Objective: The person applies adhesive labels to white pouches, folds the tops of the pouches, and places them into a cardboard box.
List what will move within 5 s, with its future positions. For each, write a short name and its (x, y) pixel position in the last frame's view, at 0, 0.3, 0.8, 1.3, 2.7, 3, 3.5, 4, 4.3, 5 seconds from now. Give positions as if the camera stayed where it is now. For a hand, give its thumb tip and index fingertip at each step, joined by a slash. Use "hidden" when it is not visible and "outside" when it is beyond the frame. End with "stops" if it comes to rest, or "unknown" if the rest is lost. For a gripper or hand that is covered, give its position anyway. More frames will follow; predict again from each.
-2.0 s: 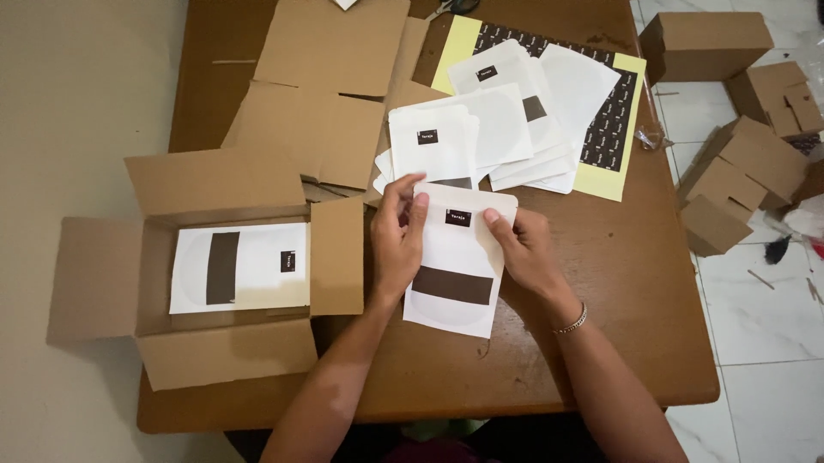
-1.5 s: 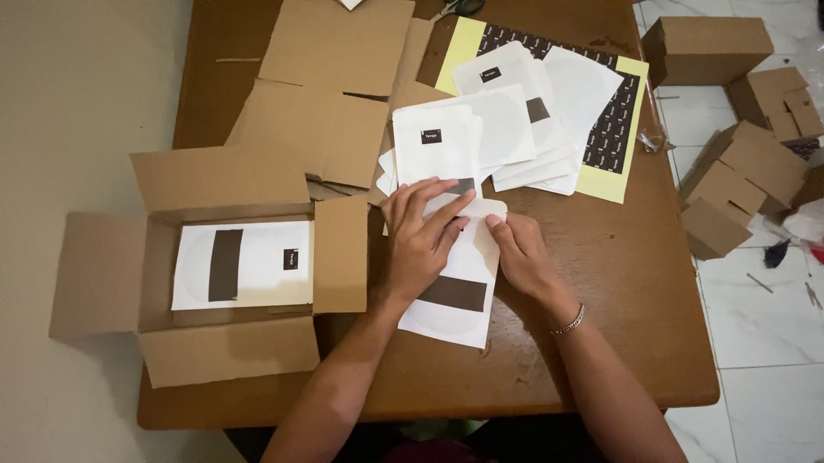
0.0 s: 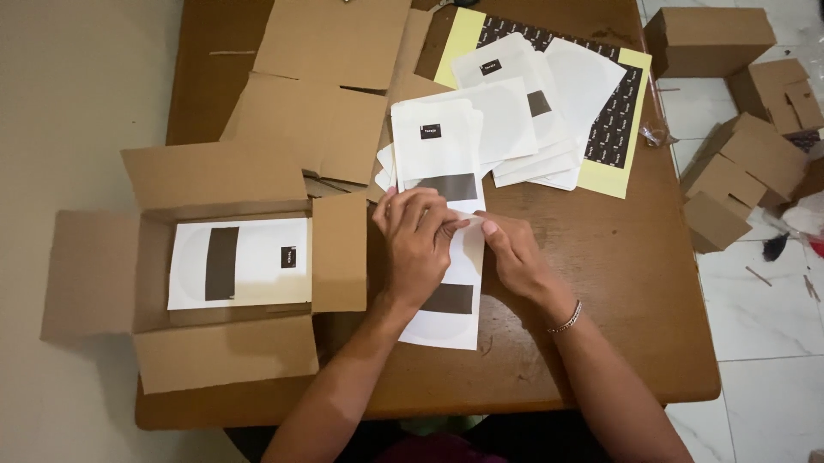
white pouch with black label and window: (444, 277) (438, 291) (441, 306) (434, 305) (458, 314) (441, 314) (457, 316) (458, 307) (453, 300) (484, 304)
left hand: (468, 216)/(456, 222) (470, 217)/(455, 219) (484, 230)/(472, 229) (474, 223)/(462, 227) (488, 228)/(472, 215) (474, 220)/(469, 227) (476, 219)/(466, 213) (471, 217)/(465, 207) (469, 215)/(462, 209) (480, 226)/(473, 226)
right hand: (491, 221)/(469, 237) (494, 211)/(471, 192) (499, 216)/(476, 226) (482, 231)/(472, 236) (481, 226)/(475, 230) (477, 230)/(472, 238) (484, 216)/(466, 235) (484, 231)/(484, 239) (483, 224)/(479, 233) (490, 216)/(495, 231)

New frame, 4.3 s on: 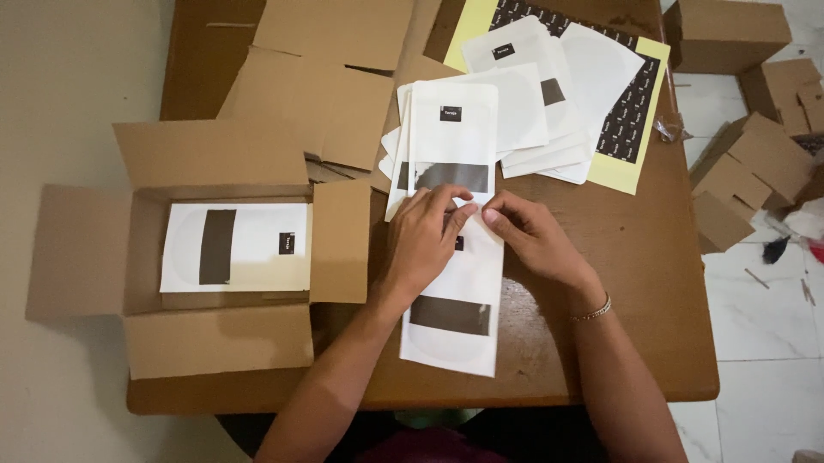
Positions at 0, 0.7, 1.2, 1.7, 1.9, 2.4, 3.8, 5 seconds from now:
white pouch with black label and window: (455, 293) (487, 298) (500, 284) (498, 286) (488, 261) (464, 235) (471, 253) (474, 256)
left hand: (476, 206)/(468, 199) (487, 218)/(479, 217) (480, 220)/(480, 203) (437, 197)/(452, 199) (466, 206)/(462, 172) (430, 183)/(430, 188) (482, 200)/(462, 225) (470, 199)/(462, 201)
right hand: (489, 215)/(483, 225) (497, 207)/(500, 223) (519, 189)/(518, 210) (520, 189)/(519, 208) (536, 180)/(528, 194) (511, 184)/(506, 178) (497, 199)/(500, 201) (482, 201)/(496, 213)

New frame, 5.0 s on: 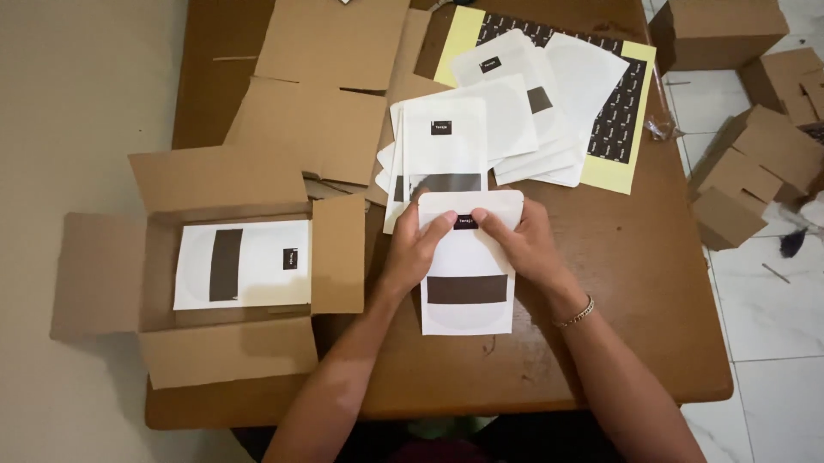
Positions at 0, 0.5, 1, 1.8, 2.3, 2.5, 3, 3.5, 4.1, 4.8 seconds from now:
white pouch with black label and window: (469, 262) (465, 263) (467, 258) (462, 252) (462, 250) (461, 247) (460, 250) stops
left hand: (458, 208)/(452, 210) (449, 213)/(444, 218) (437, 204)/(438, 217) (442, 194)/(443, 219) (425, 198)/(437, 221) (425, 195)/(437, 220) (425, 201)/(440, 215) (434, 199)/(437, 222) (453, 193)/(445, 217) (441, 203)/(440, 226)
right hand: (474, 209)/(489, 220) (464, 207)/(481, 217) (466, 201)/(481, 211) (485, 197)/(485, 206) (503, 199)/(489, 211) (507, 193)/(485, 209) (507, 197)/(489, 218) (504, 198)/(495, 225) (493, 199)/(492, 226) (487, 196)/(494, 218)

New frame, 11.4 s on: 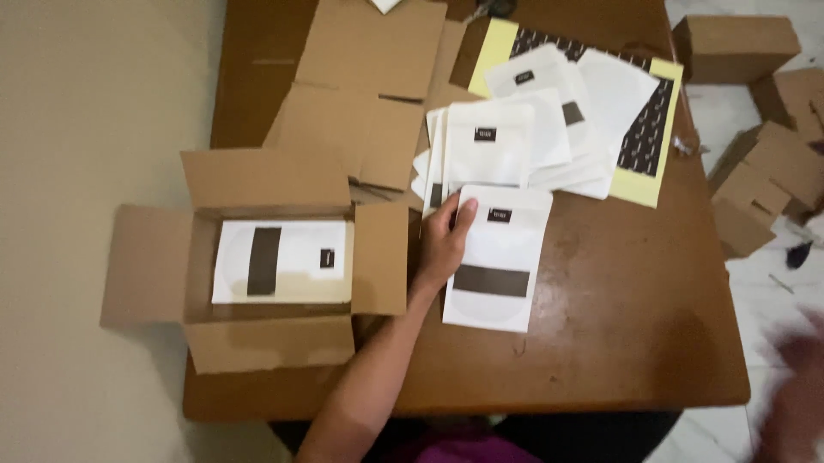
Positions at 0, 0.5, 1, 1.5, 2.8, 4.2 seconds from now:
white pouch with black label and window: (494, 258) (485, 244) (489, 249) (487, 246) (494, 260) (484, 251)
left hand: (473, 191)/(481, 205) (454, 188)/(464, 201) (462, 191)/(465, 212) (460, 191)/(457, 217) (474, 206)/(470, 220) (454, 195)/(462, 211)
right hand: (711, 306)/(713, 281) (506, 178)/(508, 196) (516, 184)/(515, 202) (522, 185)/(524, 207) (509, 215)/(515, 217) (522, 206)/(524, 225)

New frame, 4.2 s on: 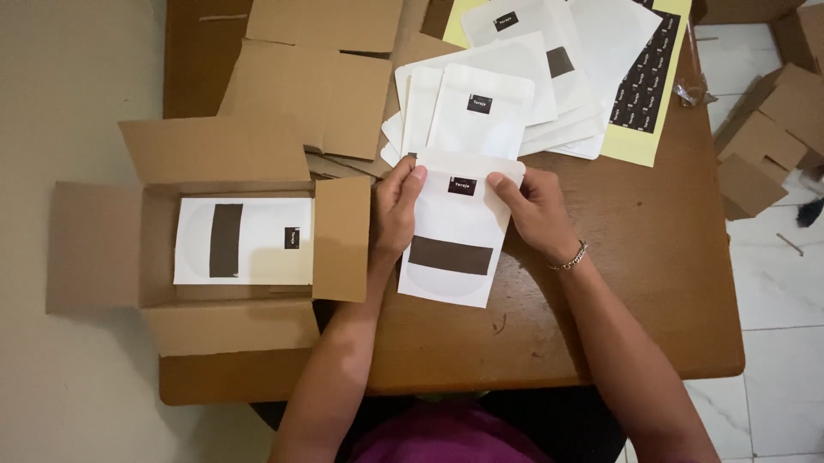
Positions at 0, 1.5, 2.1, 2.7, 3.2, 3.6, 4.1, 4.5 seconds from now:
white pouch with black label and window: (456, 229) (458, 244) (451, 225) (445, 246) (457, 251) (466, 261) (460, 251) (467, 230)
left hand: (418, 169)/(430, 185) (440, 182)/(442, 196) (413, 169)/(419, 181) (423, 164)/(433, 178) (448, 192)/(469, 202) (459, 200)/(453, 207) (449, 188)/(448, 195) (440, 179)/(446, 186)
right hand: (497, 178)/(500, 199) (478, 190)/(484, 179) (499, 175)/(501, 192) (490, 194)/(475, 166) (492, 190)/(495, 174) (474, 205)/(481, 197) (477, 199)/(481, 192) (491, 181)/(499, 169)

